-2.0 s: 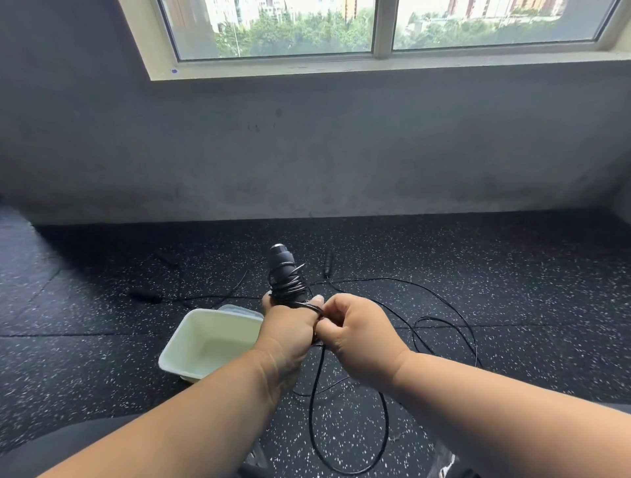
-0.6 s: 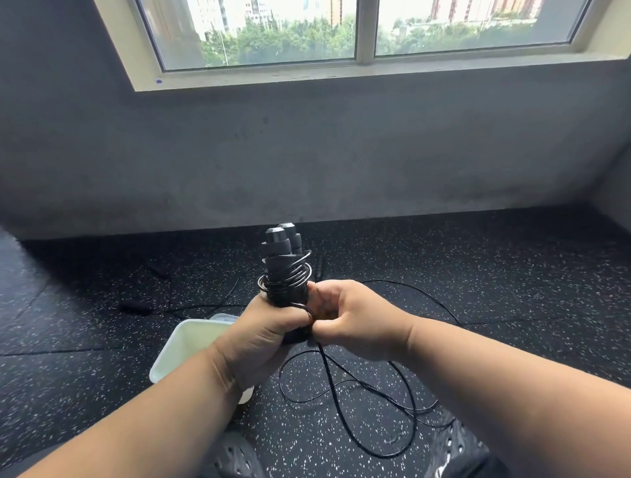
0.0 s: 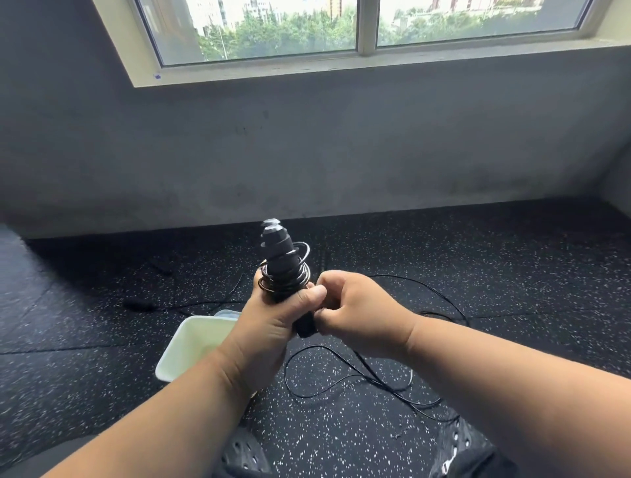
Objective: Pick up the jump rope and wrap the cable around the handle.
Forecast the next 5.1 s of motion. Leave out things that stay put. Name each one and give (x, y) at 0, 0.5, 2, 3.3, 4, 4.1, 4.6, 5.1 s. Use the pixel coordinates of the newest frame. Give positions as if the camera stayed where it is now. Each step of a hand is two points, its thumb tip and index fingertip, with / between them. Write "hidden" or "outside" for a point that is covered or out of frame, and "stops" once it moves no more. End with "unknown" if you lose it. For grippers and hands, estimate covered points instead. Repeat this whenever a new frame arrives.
black jump rope: (288, 278) (253, 272) (270, 289) (288, 297) (294, 303) (293, 302) (300, 305) (290, 299)
left hand: (326, 294)/(305, 277) (283, 271)/(276, 265) (298, 280)/(304, 284) (306, 280)/(314, 288) (312, 284)/(321, 294) (312, 284)/(319, 294) (325, 295)/(332, 305) (316, 305)/(316, 309)
right hand: (316, 315)/(315, 307) (315, 329)/(293, 284) (309, 335)/(301, 315) (312, 327)/(355, 347) (326, 279)/(356, 344) (331, 271)/(352, 344) (325, 281)/(349, 345) (328, 274)/(340, 335)

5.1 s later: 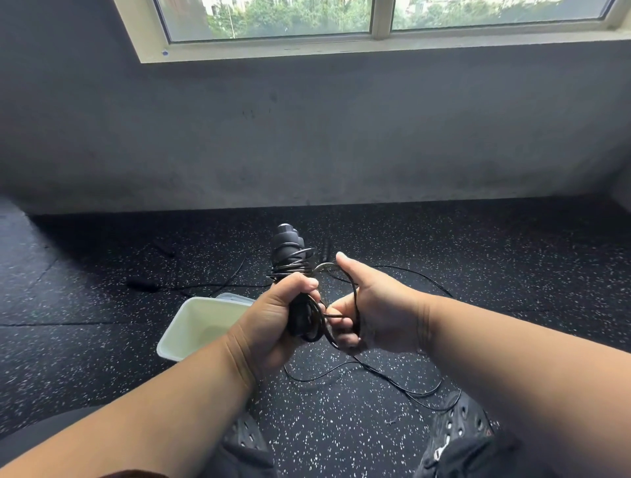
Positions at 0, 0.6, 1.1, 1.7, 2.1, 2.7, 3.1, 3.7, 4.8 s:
black jump rope: (295, 281) (283, 276) (295, 283) (291, 278) (285, 276) (280, 272) (291, 270) (338, 318) (295, 275)
left hand: (320, 287)/(320, 292) (309, 275)/(305, 279) (322, 277)/(325, 281) (319, 266)/(333, 275) (312, 261)/(325, 272) (306, 261)/(314, 281) (313, 269)/(309, 262) (351, 351)/(348, 304) (319, 276)/(303, 261)
right hand: (334, 258)/(343, 318) (310, 302)/(335, 315) (315, 296)/(333, 311) (290, 336)/(317, 270) (295, 310)/(308, 306) (296, 329)/(309, 328) (398, 184)/(374, 170) (344, 260)/(342, 240) (405, 196)/(402, 223)

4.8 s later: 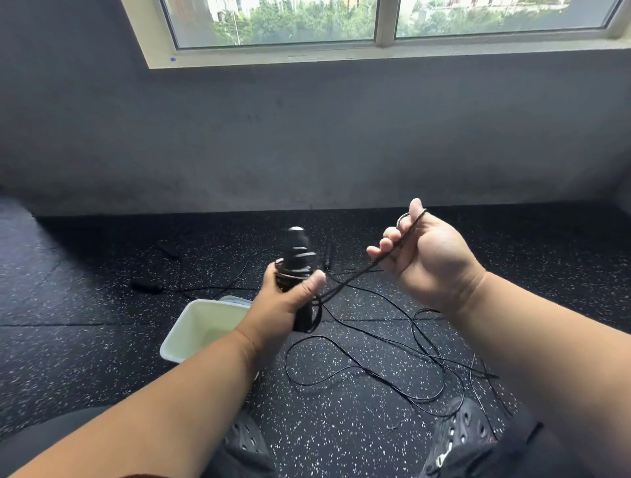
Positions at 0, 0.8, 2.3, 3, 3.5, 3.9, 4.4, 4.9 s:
black jump rope: (300, 278) (266, 253) (313, 291) (313, 269) (278, 263) (269, 262) (258, 259) (269, 267)
left hand: (324, 279)/(307, 264) (287, 245)/(279, 243) (338, 319)/(324, 273) (335, 291)/(308, 237) (293, 265)/(270, 237) (283, 263)/(261, 242) (269, 257)/(250, 241) (281, 269)/(267, 247)
right hand: (409, 202)/(406, 228) (363, 296)/(336, 288) (316, 299)/(329, 305) (313, 271)/(337, 275) (296, 316)/(319, 344) (307, 317)/(319, 322) (295, 326)/(325, 355) (303, 352)/(298, 360)

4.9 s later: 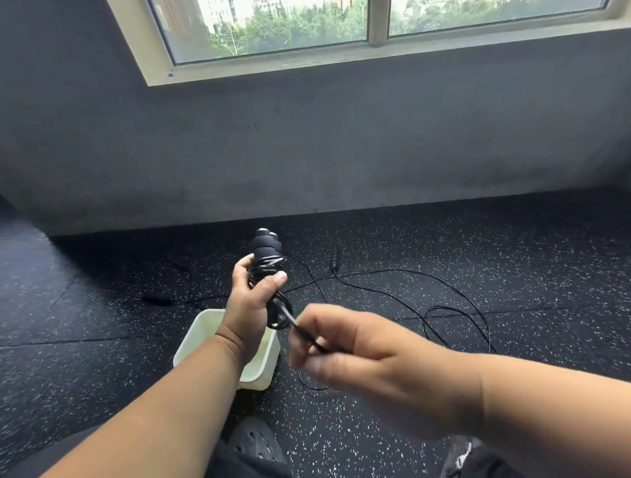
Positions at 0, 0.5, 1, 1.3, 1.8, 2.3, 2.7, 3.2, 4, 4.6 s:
black jump rope: (270, 276) (284, 284) (277, 288) (271, 275) (297, 277) (314, 285) (312, 284) (320, 294) (292, 295) (353, 344)
left hand: (284, 276)/(269, 255) (300, 292)/(283, 268) (297, 287)/(287, 279) (289, 270)/(279, 263) (312, 278)/(311, 271) (332, 294)/(324, 270) (329, 296)/(321, 266) (332, 307)/(332, 275) (302, 314)/(296, 280) (339, 319)/(372, 321)
right hand: (305, 361)/(300, 369) (304, 368)/(286, 384) (327, 312)/(314, 319) (336, 398)/(310, 377) (316, 299)/(321, 314) (316, 315)/(322, 324) (351, 295)/(346, 293) (354, 293)/(355, 302) (318, 346)/(335, 342) (333, 307)/(346, 298)

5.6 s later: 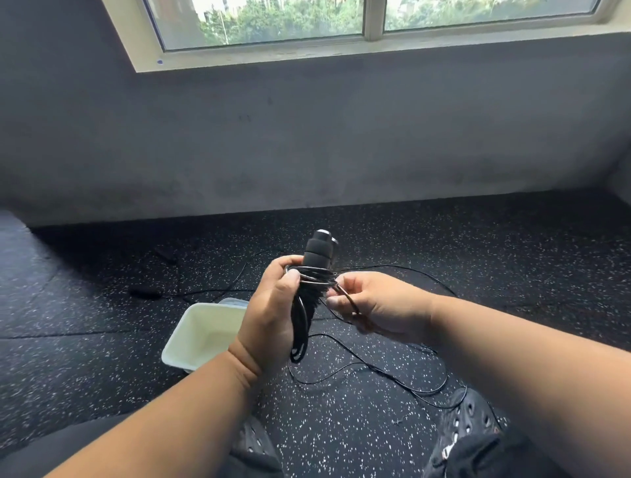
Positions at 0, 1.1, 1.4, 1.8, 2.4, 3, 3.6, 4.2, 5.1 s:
black jump rope: (310, 291) (295, 280) (290, 273) (297, 278) (301, 271) (295, 271) (292, 265) (279, 267) (284, 267)
left hand: (302, 271)/(313, 265) (285, 262)/(310, 273) (283, 249)/(299, 261) (285, 251)/(293, 262) (326, 301)/(297, 250) (321, 296)/(290, 253) (320, 278)/(303, 257) (307, 274)/(275, 255) (311, 275)/(287, 255)
right hand: (328, 306)/(335, 304) (339, 288)/(371, 307) (317, 308)/(334, 321) (301, 317)/(307, 322) (321, 298)/(316, 302) (325, 297)/(339, 304) (324, 273)/(329, 280) (315, 278)/(312, 282) (316, 295)/(300, 282)

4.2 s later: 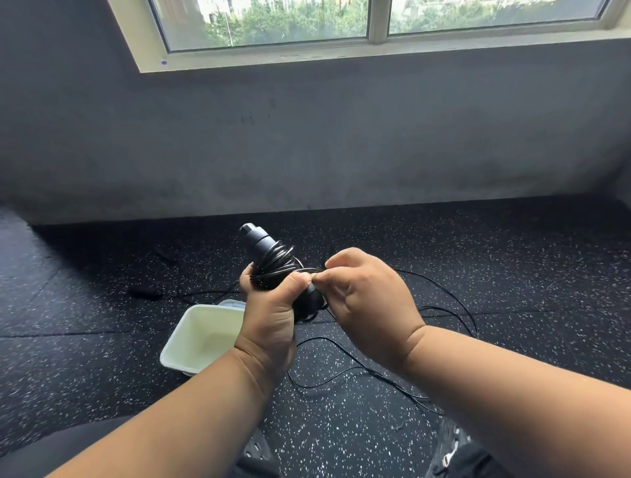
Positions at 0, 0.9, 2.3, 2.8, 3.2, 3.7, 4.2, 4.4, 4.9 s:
black jump rope: (280, 271) (285, 271) (298, 282) (305, 275) (309, 266) (306, 259) (298, 252) (310, 258) (299, 244)
left hand: (309, 278)/(276, 258) (312, 279)/(289, 258) (322, 290)/(312, 271) (335, 286)/(317, 261) (324, 270)/(322, 250) (316, 262)/(324, 251) (310, 257)/(311, 250) (315, 256)/(324, 250) (310, 247)/(306, 236)
right hand: (317, 282)/(314, 286) (317, 300)/(301, 286) (323, 303)/(323, 301) (324, 293)/(324, 290) (330, 296)/(326, 288) (311, 304)/(321, 300) (316, 296)/(320, 288) (328, 286)/(328, 276) (334, 289)/(325, 277)

